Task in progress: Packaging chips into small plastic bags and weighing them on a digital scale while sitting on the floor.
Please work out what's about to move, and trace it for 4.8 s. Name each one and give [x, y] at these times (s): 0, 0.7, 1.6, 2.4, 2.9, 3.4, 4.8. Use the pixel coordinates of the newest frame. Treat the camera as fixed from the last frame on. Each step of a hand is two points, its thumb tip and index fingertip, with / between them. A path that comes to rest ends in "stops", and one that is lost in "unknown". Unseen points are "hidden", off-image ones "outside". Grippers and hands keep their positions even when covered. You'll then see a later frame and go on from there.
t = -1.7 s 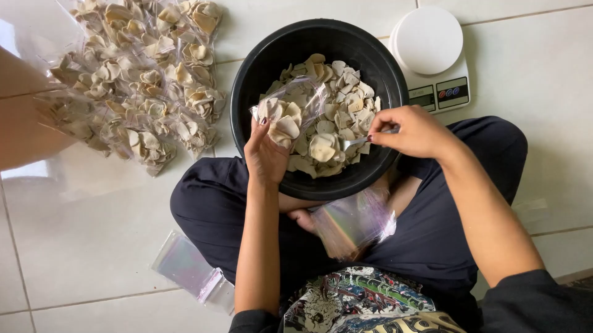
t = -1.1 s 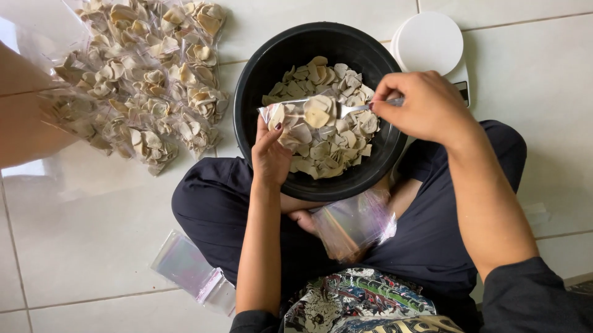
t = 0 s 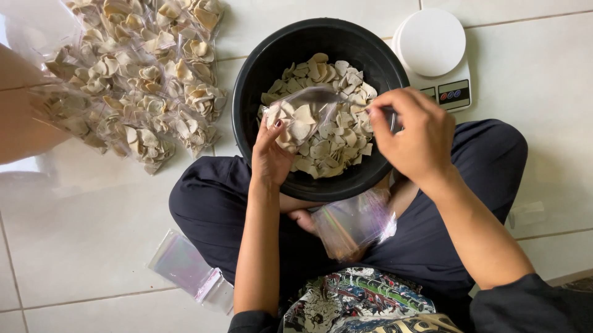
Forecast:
small clear plastic bag of chips: [296, 120] [293, 118] [293, 114] [296, 112] [271, 127] [296, 117] [435, 41]
metal spoon: [350, 102] hidden [371, 131] [359, 68] [341, 124] [352, 129] [352, 129]
left hand: [279, 122]/[278, 104] [279, 121]/[275, 104] [273, 121]/[267, 99] [269, 122]/[280, 96] [239, 115]/[271, 96] [273, 123]/[280, 97] [270, 132]/[261, 100]
right hand: [375, 109]/[377, 108] [365, 141]/[368, 142] [390, 131]/[392, 127] [382, 80]/[386, 78] [345, 136]/[345, 117] [304, 128]/[316, 95] [448, 83]/[458, 79]

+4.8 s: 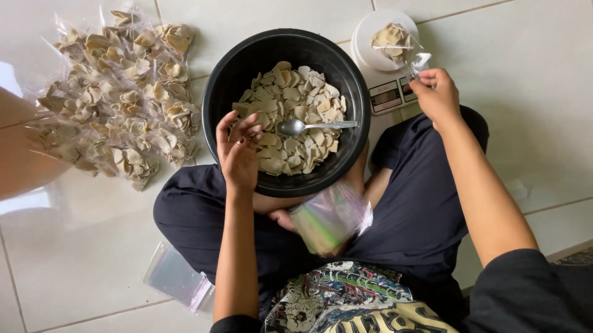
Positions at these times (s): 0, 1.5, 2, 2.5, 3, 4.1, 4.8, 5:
small clear plastic bag of chips: [396, 44] [396, 23] [396, 23] [394, 12] [378, 30] [271, 130] [274, 142] [273, 140]
metal spoon: [313, 126] [313, 126] [313, 126] [313, 126] [313, 126] [317, 101] [317, 129] [324, 106]
left hand: [242, 139]/[232, 111] [301, 187]/[301, 168] [299, 184]/[297, 168] [299, 180]/[299, 164] [304, 181]/[284, 155] [265, 128]/[248, 113] [283, 136]/[256, 116] [279, 135]/[254, 118]
right hand: [413, 81]/[423, 76] [349, 157]/[356, 149] [390, 73]/[395, 58] [392, 34]/[401, 18] [400, 57]/[389, 37] [335, 104]/[335, 98] [353, 133]/[346, 138] [357, 118]/[349, 119]

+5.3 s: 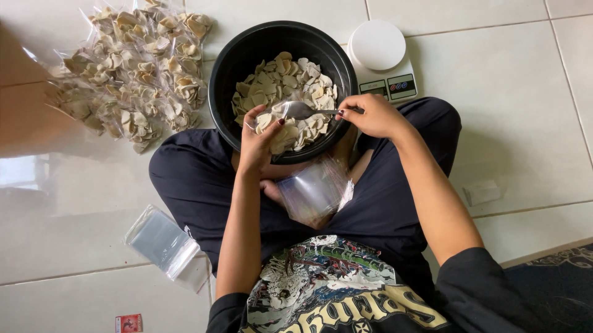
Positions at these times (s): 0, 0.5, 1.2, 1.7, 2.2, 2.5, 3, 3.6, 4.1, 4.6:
small clear plastic bag of chips: [276, 124] [274, 124] [242, 128] [266, 131] [337, 74] [387, 51] [374, 48] [370, 42] [369, 36] [370, 37]
metal spoon: [319, 112] [320, 105] [315, 120] [300, 113] stops
left hand: [284, 119]/[263, 107] [280, 118]/[258, 108] [216, 136]/[239, 113] [241, 129]/[253, 111] [229, 152]/[230, 137] [202, 159]/[193, 151] [204, 159]/[197, 148] [208, 153]/[203, 143] stops
right hand: [344, 115]/[338, 119] [346, 110]/[342, 113] [330, 124]/[333, 120] [261, 146]/[269, 91] [354, 70]/[360, 68] [400, 45]/[405, 43] [389, 43]/[387, 37] [387, 36]/[396, 13] [396, 37]/[411, 15] [378, 38]/[396, 24]

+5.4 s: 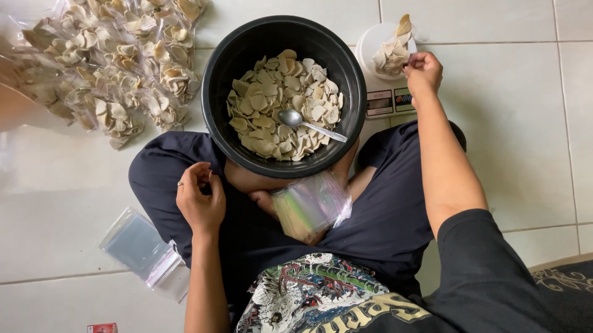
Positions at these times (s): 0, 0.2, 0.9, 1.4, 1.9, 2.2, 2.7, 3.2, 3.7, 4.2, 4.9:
small clear plastic bag of chips: [394, 52] [404, 40] [261, 114] [262, 117] [262, 116] [261, 116] [258, 117] [274, 121] [256, 123] [278, 129] [303, 109]
metal spoon: [309, 125] [309, 125] [308, 131] [307, 134] [305, 138] [312, 143] [327, 131] [328, 105] [333, 109] [305, 121] [305, 121]
left hand: [212, 177]/[207, 166] [213, 175]/[204, 162] [280, 138]/[251, 114] [283, 141]/[250, 110] [281, 138]/[249, 109] [282, 138]/[250, 110] [280, 138]/[245, 109] [284, 150]/[259, 117] [276, 137]/[244, 112] [291, 149]/[269, 118] [285, 145]/[258, 115]
right hand: [408, 69]/[410, 59] [415, 58]/[423, 49] [312, 137]/[316, 125] [318, 136]/[311, 135] [320, 137]/[317, 139] [320, 144]/[317, 147] [343, 131]/[339, 129] [350, 111]/[350, 110] [347, 113]/[352, 114] [301, 149]/[298, 89] [324, 107]/[326, 105]

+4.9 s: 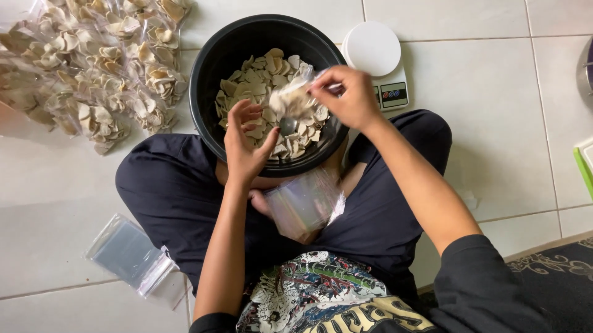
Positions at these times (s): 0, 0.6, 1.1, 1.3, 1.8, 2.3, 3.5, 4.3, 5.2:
small clear plastic bag of chips: [293, 95] [384, 60] [382, 59] [382, 59] [382, 59] [373, 62] [159, 112] [102, 126] hidden
left hand: [278, 130]/[250, 100] [273, 132]/[259, 110] [270, 133]/[256, 112] [269, 133]/[256, 113] [268, 130]/[256, 113] [262, 136]/[251, 118] [170, 131]/[144, 109] [118, 138]/[90, 134] [149, 104]/[114, 87]
right hand: [315, 91]/[317, 89] [404, 62]/[404, 66] [412, 64]/[408, 73] [415, 66]/[409, 73] [400, 67]/[400, 75] [381, 79]/[384, 78] [273, 104]/[268, 80] [310, 114]/[305, 105] [312, 117]/[309, 115]

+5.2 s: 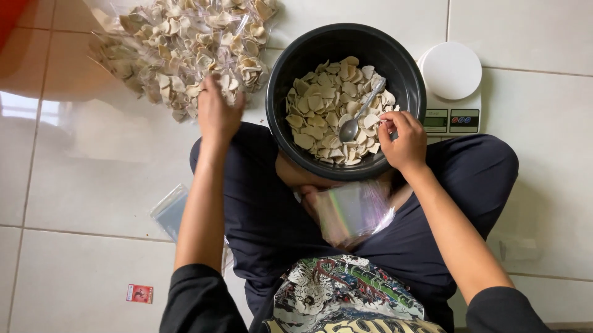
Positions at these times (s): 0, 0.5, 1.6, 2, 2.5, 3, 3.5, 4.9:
empty clear plastic bag: hidden [336, 212] [373, 125] [350, 108] [351, 118] [338, 108] [343, 124] [341, 127]
left hand: [241, 94]/[218, 76] [328, 148]/[324, 147] [364, 137]/[355, 119] [345, 125]/[338, 117] [339, 123]/[327, 111] [319, 119]/[309, 116] [319, 117]/[308, 106] [312, 112]/[313, 109]
right hand: [383, 124]/[381, 121] [344, 217]/[344, 203] [383, 124]/[365, 120] [353, 140]/[365, 122] [365, 131]/[374, 121] [357, 140]/[370, 120] [371, 124]/[384, 109] [372, 126]/[365, 122]

